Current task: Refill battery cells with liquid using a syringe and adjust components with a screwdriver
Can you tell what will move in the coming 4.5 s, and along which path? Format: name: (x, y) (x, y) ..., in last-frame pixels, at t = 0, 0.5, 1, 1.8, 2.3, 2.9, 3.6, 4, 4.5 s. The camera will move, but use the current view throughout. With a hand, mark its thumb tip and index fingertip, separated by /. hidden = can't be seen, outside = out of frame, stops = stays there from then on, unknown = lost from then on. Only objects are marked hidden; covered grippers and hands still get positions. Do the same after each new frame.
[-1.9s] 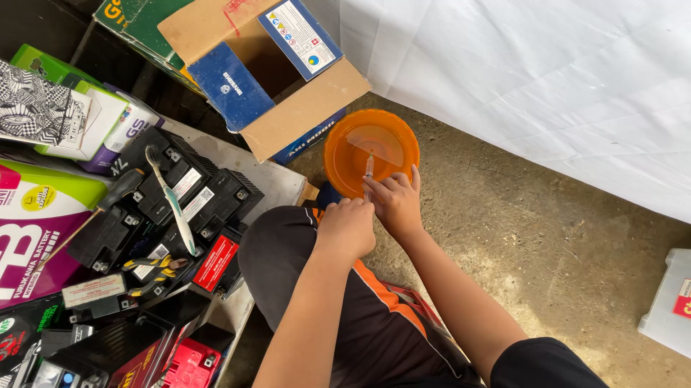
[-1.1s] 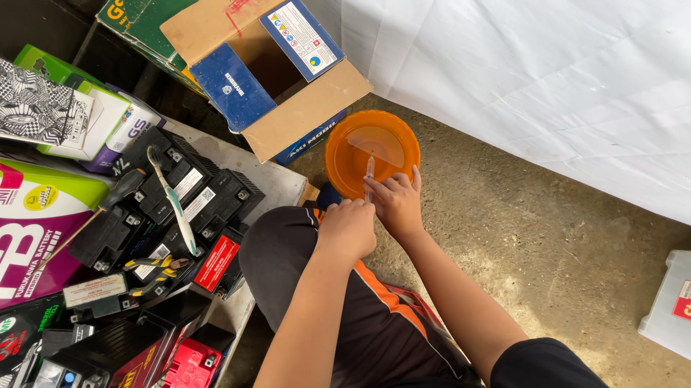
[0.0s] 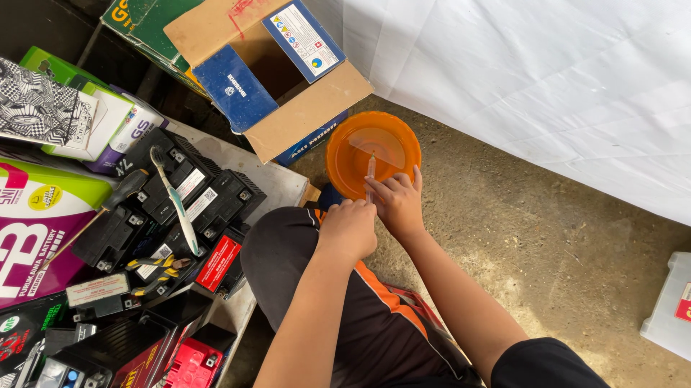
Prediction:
clear plastic syringe with needle: (370, 179) (371, 180) (371, 180) (377, 180) (398, 177) (334, 209) (164, 299) (75, 377) outside
left hand: (364, 228)/(366, 219) (365, 227)/(366, 223) (367, 228)/(368, 223) (375, 233)/(378, 224) (375, 243)/(390, 205) (266, 294)/(222, 267) (148, 384)/(123, 375) outside outside
right hand: (375, 190)/(367, 179) (375, 189)/(368, 179) (376, 190)/(368, 179) (379, 187)/(373, 175) (387, 179)/(390, 166) (333, 221)/(321, 198) (182, 315)/(154, 222) outside/(28, 282) outside

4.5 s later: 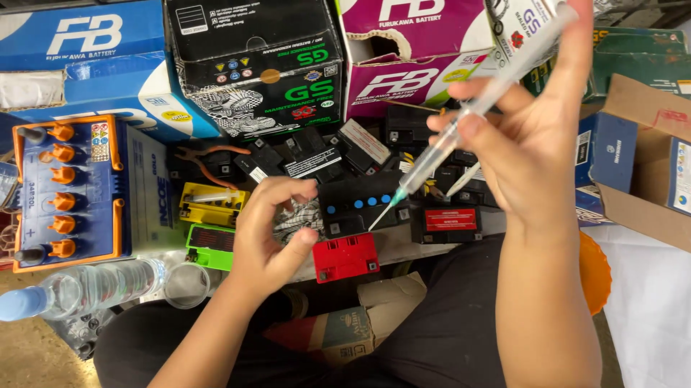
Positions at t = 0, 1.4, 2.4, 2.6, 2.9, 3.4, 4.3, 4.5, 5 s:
clear plastic syringe with needle: (470, 116) (422, 110) (441, 114) (442, 114) stops
left hand: (318, 229)/(312, 188) (337, 238)/(319, 180) stops
right hand: (462, 125)/(577, 12) (415, 113)/(503, 25) (432, 123)/(536, 37) (432, 122)/(537, 32) (433, 129)/(535, 42) (436, 130)/(536, 41) (435, 135)/(536, 46) stops

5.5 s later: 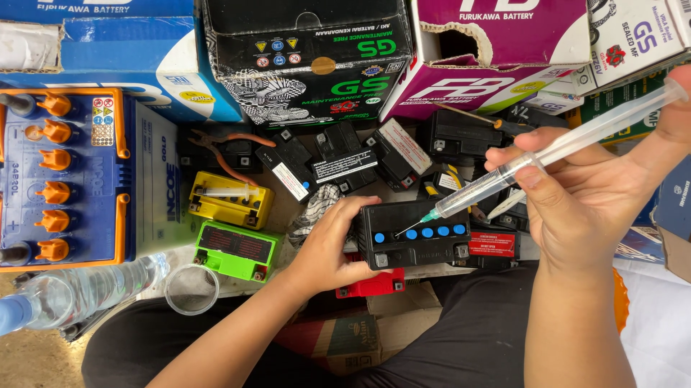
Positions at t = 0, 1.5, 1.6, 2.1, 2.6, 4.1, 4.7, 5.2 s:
right hand: (521, 174)/(671, 93) (515, 170)/(661, 92) (515, 169)/(658, 91) (514, 171)/(658, 91) (515, 170)/(655, 92) (518, 173)/(648, 101) (517, 171)/(640, 102) (516, 169)/(637, 99)

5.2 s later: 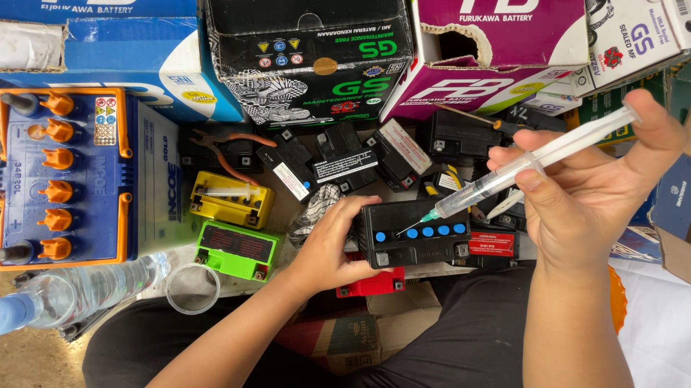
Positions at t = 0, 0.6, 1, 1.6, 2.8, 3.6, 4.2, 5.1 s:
clear plastic syringe with needle: (529, 163) (527, 163) (526, 162) (524, 163) (521, 166) (519, 168) (517, 171) (514, 171)
right hand: (519, 173)/(641, 106) (519, 175)/(634, 108) (519, 176)/(632, 110) (518, 175)/(627, 108) (520, 175)/(621, 115) (525, 179)/(615, 121) (528, 177)/(615, 123) (526, 177)/(607, 123)

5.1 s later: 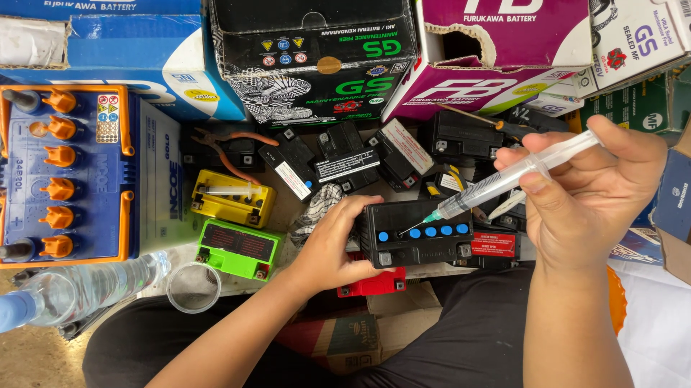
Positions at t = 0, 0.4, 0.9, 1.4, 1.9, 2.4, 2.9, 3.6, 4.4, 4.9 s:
clear plastic syringe with needle: (516, 172) (515, 173) (516, 173) (516, 175) (512, 177) (507, 184) (504, 182) (507, 192) (520, 201) (509, 197)
right hand: (528, 178)/(609, 125) (529, 178)/(608, 125) (530, 177)/(606, 123) (534, 176)/(596, 115) (580, 156)/(585, 98) (578, 170)/(532, 157) (582, 165)/(517, 170) (591, 178)/(519, 182) (620, 208)/(539, 193) (594, 193)/(520, 189)

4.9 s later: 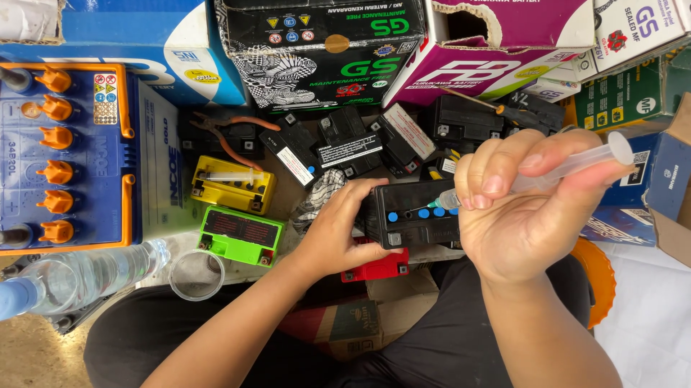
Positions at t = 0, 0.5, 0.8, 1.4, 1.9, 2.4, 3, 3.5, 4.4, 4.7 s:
clear plastic syringe with needle: (526, 180) (528, 180) (531, 179) (536, 181) (540, 180) (540, 178) (544, 178) (548, 178) (573, 172) (574, 149)
left hand: (392, 248)/(385, 182) (392, 247)/(385, 181) (392, 247)/(385, 181) (393, 246)/(384, 181) (390, 246)/(383, 181) (392, 247)/(383, 181) (390, 246)/(383, 181) (393, 246)/(384, 180) (392, 246)/(383, 180) (379, 256)/(371, 177)
right hand: (619, 175)/(537, 171) (624, 178)/(537, 175) (631, 180)/(542, 173) (639, 186)/(543, 178) (640, 186)/(544, 178) (647, 185)/(545, 178) (651, 183)/(547, 179) (657, 187)/(549, 186) (690, 180)/(589, 172) outside/(641, 124)

